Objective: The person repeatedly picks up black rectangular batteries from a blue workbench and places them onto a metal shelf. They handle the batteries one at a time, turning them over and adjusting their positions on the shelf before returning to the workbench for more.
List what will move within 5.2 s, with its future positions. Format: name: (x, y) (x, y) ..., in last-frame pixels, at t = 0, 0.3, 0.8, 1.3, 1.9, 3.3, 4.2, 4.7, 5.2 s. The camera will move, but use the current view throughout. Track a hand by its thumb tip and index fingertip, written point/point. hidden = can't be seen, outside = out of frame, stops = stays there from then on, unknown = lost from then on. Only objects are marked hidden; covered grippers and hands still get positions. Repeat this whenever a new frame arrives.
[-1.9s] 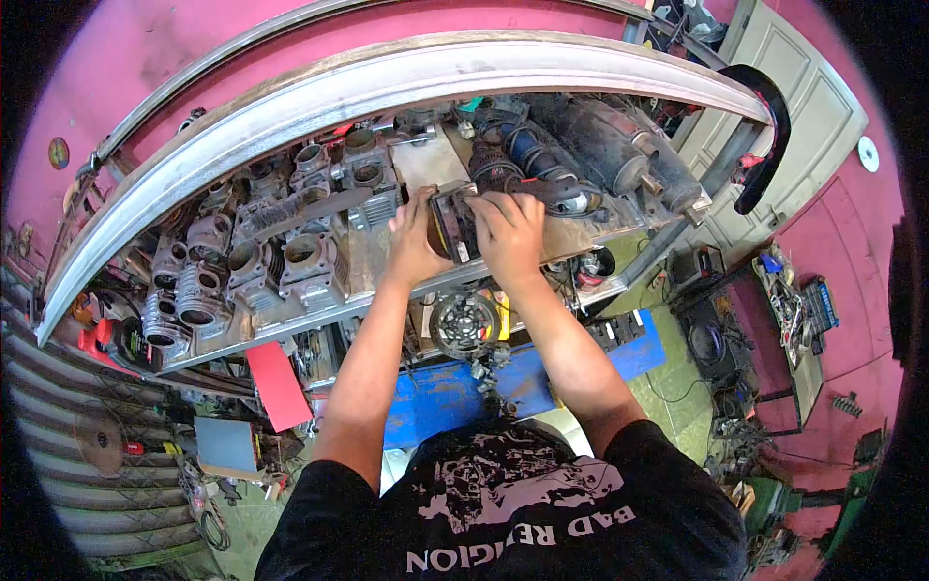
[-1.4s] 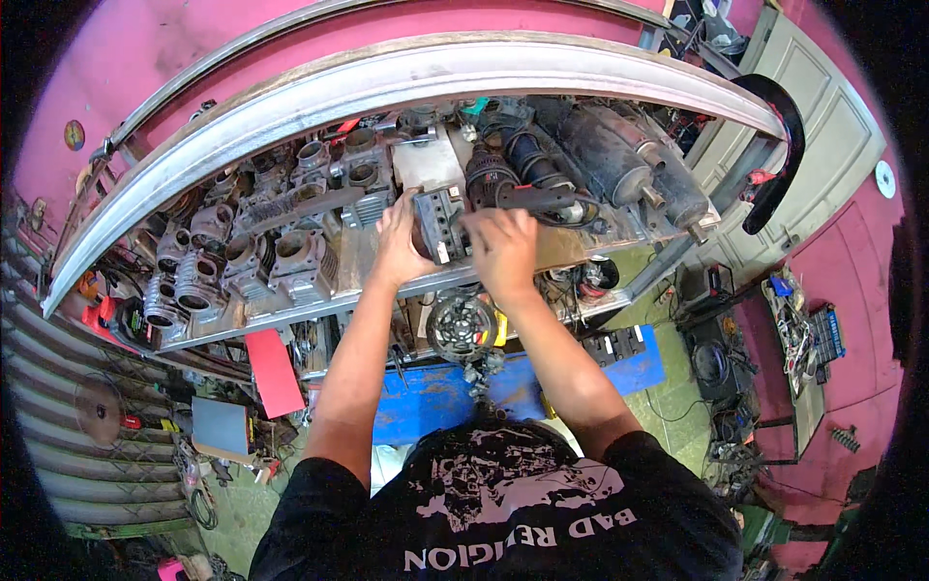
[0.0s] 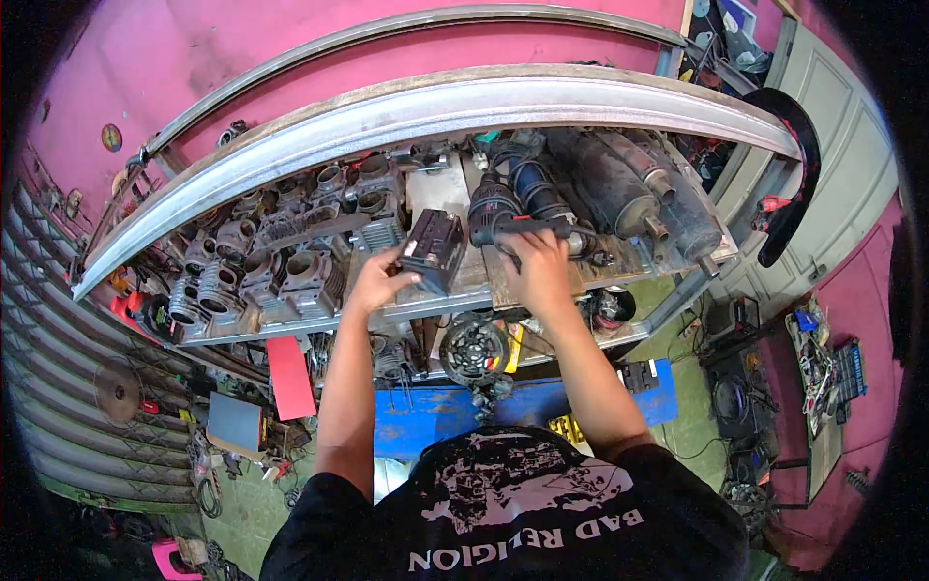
black battery with white lettering: (433, 250) (430, 244) (428, 261) (469, 423) (565, 529) (735, 523) (775, 515) (805, 479) (823, 452)
left hand: (415, 276)/(413, 246) (436, 272)/(387, 236) (430, 293)/(401, 246) (451, 441)/(450, 393) (548, 533)/(569, 498) (736, 518)/(747, 499) (775, 509)/(774, 496) (799, 481)/(805, 465) (818, 452)/(827, 440)
right hand: (505, 261)/(502, 238) (467, 249)/(430, 196) (460, 280)/(435, 229) (476, 445)/(505, 396) (579, 543)/(596, 529) (727, 540)/(745, 531) (775, 526)/(785, 517) (798, 494)/(810, 488) (815, 466)/(825, 460)

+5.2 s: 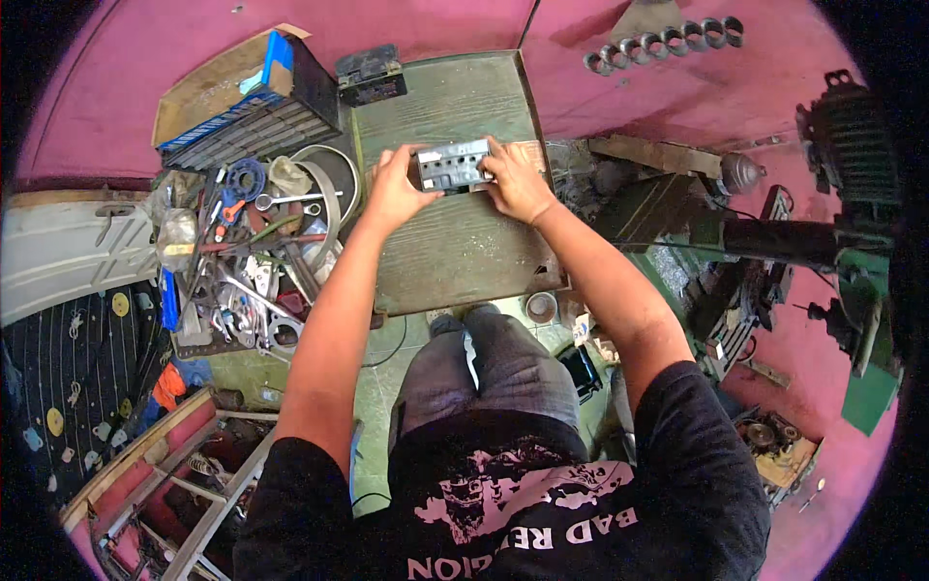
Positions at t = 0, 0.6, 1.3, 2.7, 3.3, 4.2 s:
black battery with white lettering: (454, 166) (451, 158) (453, 151) (434, 75) (441, 72) (439, 64)
left hand: (440, 196)/(424, 150) (428, 184)/(414, 142) (433, 162)/(421, 135) (399, 56)/(391, 46) (407, 67)/(398, 46) (384, 445)/(377, 441)
right hand: (483, 186)/(479, 162) (482, 176)/(478, 148) (485, 155)/(479, 122) (473, 49)/(456, 26) (480, 67)/(469, 29) (579, 414)/(583, 413)

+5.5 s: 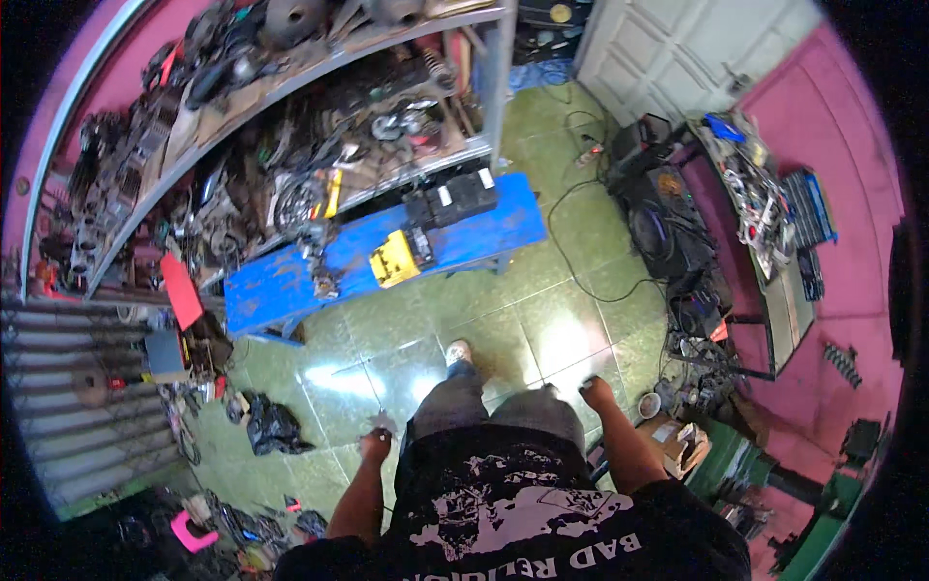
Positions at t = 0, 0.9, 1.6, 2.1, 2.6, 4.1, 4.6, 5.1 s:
black battery with purple label and red-white sticker: (420, 245) (425, 271) (422, 270) (436, 266) (448, 264) (196, 143) (205, 130) (202, 140)
left hand: (389, 433)/(382, 431) (405, 254)/(430, 232) (405, 252)/(428, 239) (416, 250)/(437, 232) (429, 258)/(440, 234) (162, 176)/(143, 152) (169, 158)/(159, 136) (172, 150)/(167, 140)
right hand: (574, 392)/(583, 386) (413, 290)/(442, 256) (420, 282)/(440, 265) (438, 275)/(458, 257) (457, 272)/(466, 245) (186, 149)/(165, 123) (201, 126)/(197, 98) (252, 138)/(242, 108)

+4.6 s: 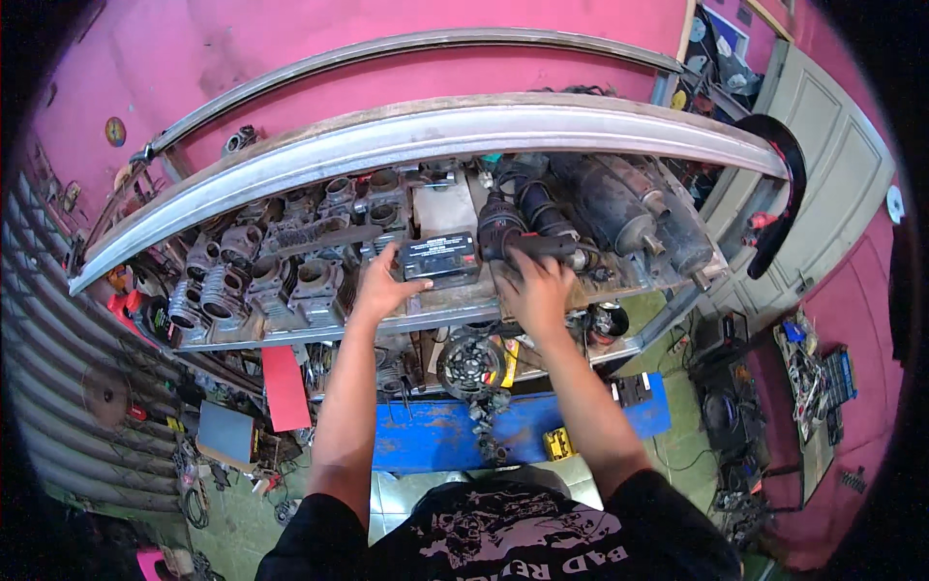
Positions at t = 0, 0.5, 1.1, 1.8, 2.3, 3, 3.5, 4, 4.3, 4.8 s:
left hand: (427, 286)/(412, 246) (424, 274)/(408, 252) (422, 271)/(413, 282) (439, 293)/(429, 284) (436, 293)/(432, 280) (425, 292)/(423, 283) (422, 293)/(417, 287) (425, 300)/(421, 278) (427, 306)/(424, 278) (446, 325)/(422, 263)
right hand: (500, 282)/(510, 249) (527, 314)/(528, 278) (533, 305)/(529, 300) (468, 266)/(460, 250) (467, 296)/(456, 280) (453, 315)/(440, 301) (467, 272)/(455, 255) (524, 296)/(525, 284) (471, 297)/(494, 260) (444, 302)/(485, 287)

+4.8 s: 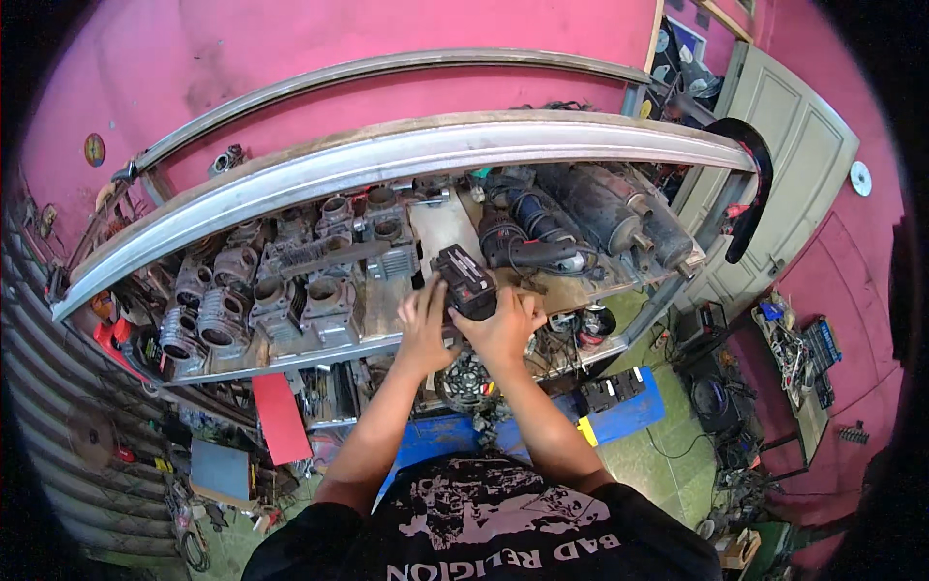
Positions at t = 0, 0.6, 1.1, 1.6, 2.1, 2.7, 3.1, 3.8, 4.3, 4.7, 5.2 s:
left hand: (457, 335)/(433, 275) (468, 332)/(446, 251) (463, 334)/(440, 254) (449, 315)/(426, 249) (454, 318)/(433, 252) (465, 325)/(435, 247) (449, 319)/(427, 250) (452, 329)/(428, 251) (447, 332)/(421, 250) (463, 324)/(430, 237) (466, 318)/(447, 234)
right hand: (457, 311)/(496, 293) (522, 300)/(533, 289) (526, 280)/(530, 275) (448, 311)/(449, 282) (450, 309)/(463, 272) (458, 347)/(464, 312) (448, 313)/(457, 273) (465, 337)/(468, 301) (493, 337)/(492, 307) (514, 302)/(518, 283) (514, 306)/(515, 286)

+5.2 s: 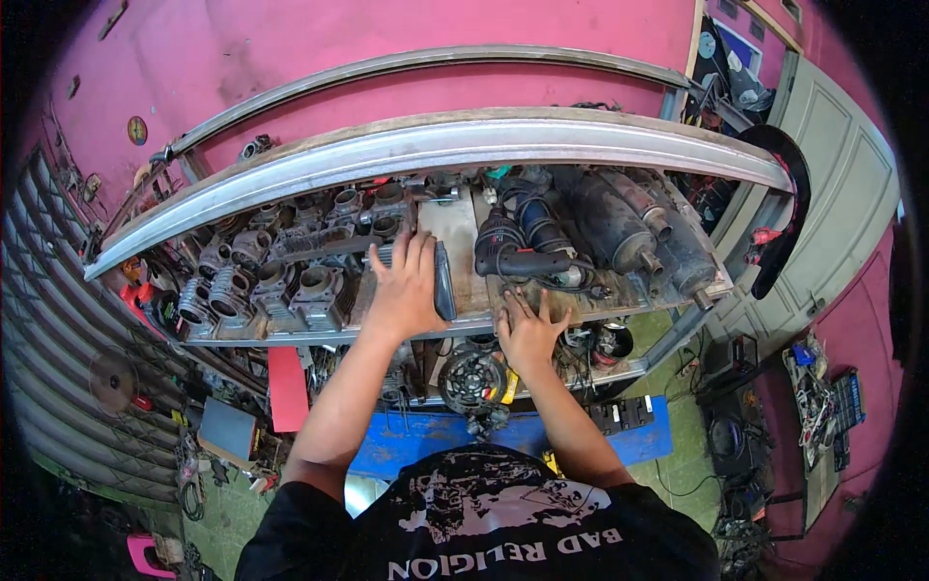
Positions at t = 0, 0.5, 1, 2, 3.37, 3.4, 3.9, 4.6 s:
black battery with purple label and red-white sticker: (438, 282) (449, 277) (419, 286) (426, 288) (416, 286) (418, 286) (424, 290) (428, 296)
left hand: (443, 321)/(428, 237) (435, 325)/(421, 240) (419, 330)/(378, 268) (427, 332)/(383, 269) (423, 326)/(379, 268) (424, 327)/(380, 268) (423, 333)/(380, 270) (421, 329)/(385, 260)
right hand: (504, 315)/(510, 295) (503, 314)/(509, 294) (507, 295)/(504, 290) (433, 338)/(419, 319) (436, 286)/(439, 265) (448, 286)/(452, 267) (496, 302)/(512, 282) (433, 306)/(471, 276)

